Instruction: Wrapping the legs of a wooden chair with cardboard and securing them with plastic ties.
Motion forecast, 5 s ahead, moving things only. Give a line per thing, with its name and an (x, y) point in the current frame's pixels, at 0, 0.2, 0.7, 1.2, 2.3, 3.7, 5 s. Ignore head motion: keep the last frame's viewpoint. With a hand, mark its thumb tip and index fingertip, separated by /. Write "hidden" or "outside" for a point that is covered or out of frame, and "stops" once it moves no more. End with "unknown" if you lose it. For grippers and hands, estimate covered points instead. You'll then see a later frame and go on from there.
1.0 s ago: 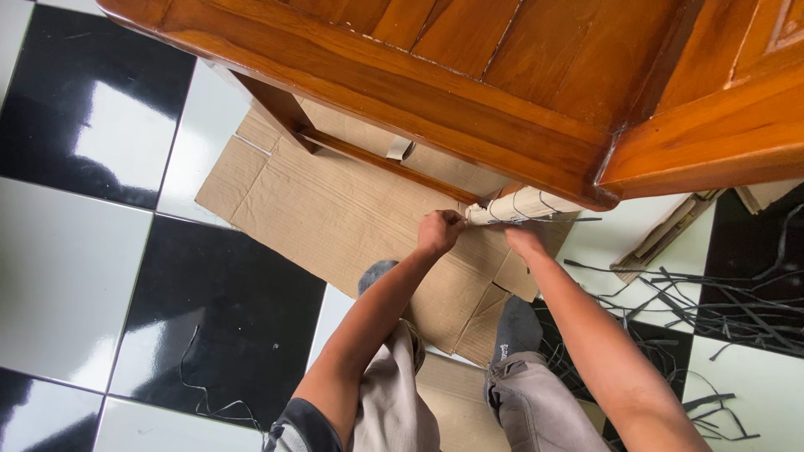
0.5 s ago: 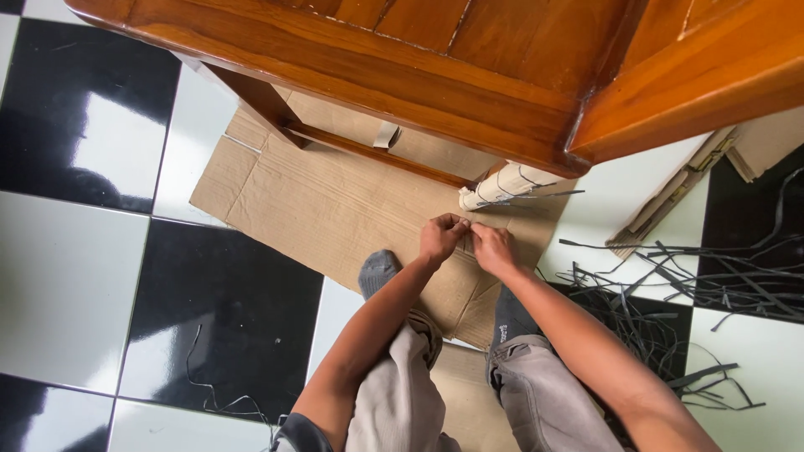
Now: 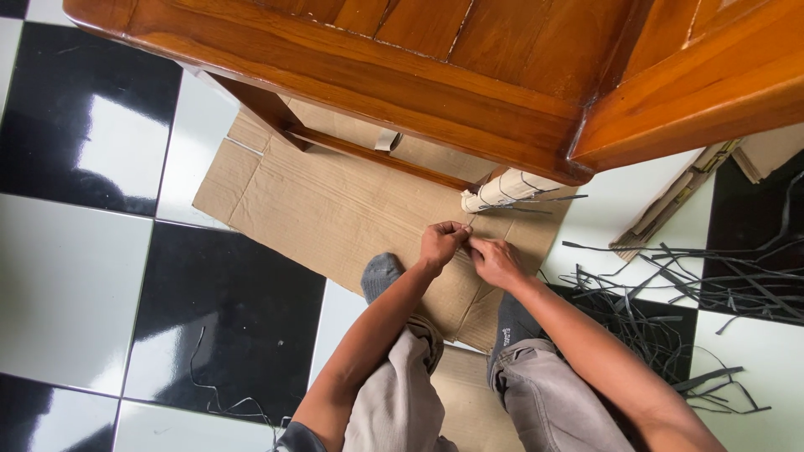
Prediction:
left hand: (468, 231)/(470, 232) (468, 234)/(469, 232) (470, 241)/(472, 237) (460, 230)/(461, 233) (467, 224)/(474, 215) (461, 229)/(458, 232) (469, 238)/(472, 234)
right hand: (475, 251)/(472, 254) (489, 227)/(484, 223) (469, 223)/(466, 218) (473, 231)/(467, 230) (472, 225)/(469, 225) (498, 215)/(500, 216) (480, 229)/(479, 227)

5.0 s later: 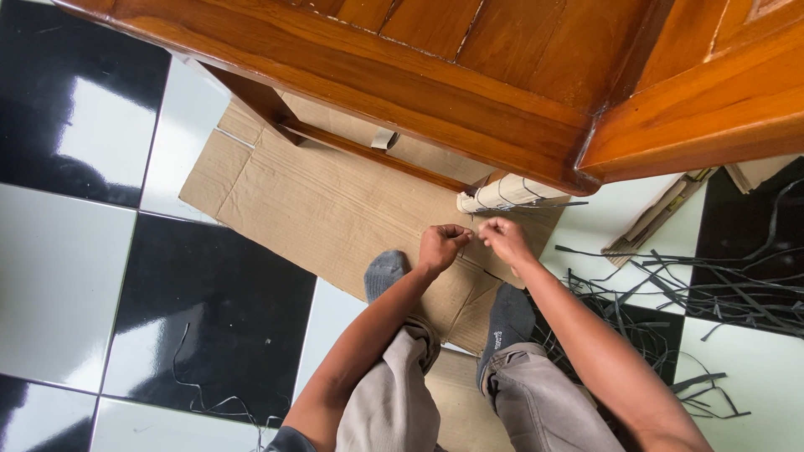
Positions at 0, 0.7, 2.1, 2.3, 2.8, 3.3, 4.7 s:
thin black plastic tie: (474, 222) (471, 221) (470, 208) (469, 207) (470, 209) (470, 208) (476, 209)
left hand: (468, 239)/(471, 236) (468, 243)/(466, 230) (466, 211)/(468, 215) (467, 211)/(468, 215) (470, 220)/(469, 215) (470, 221)/(470, 216) (457, 211)/(459, 210)
right hand: (480, 231)/(479, 229) (479, 225)/(473, 220) (477, 220)/(478, 217) (478, 219)/(475, 215) (480, 222)/(473, 218) (478, 221)/(474, 217) (502, 214)/(506, 218)

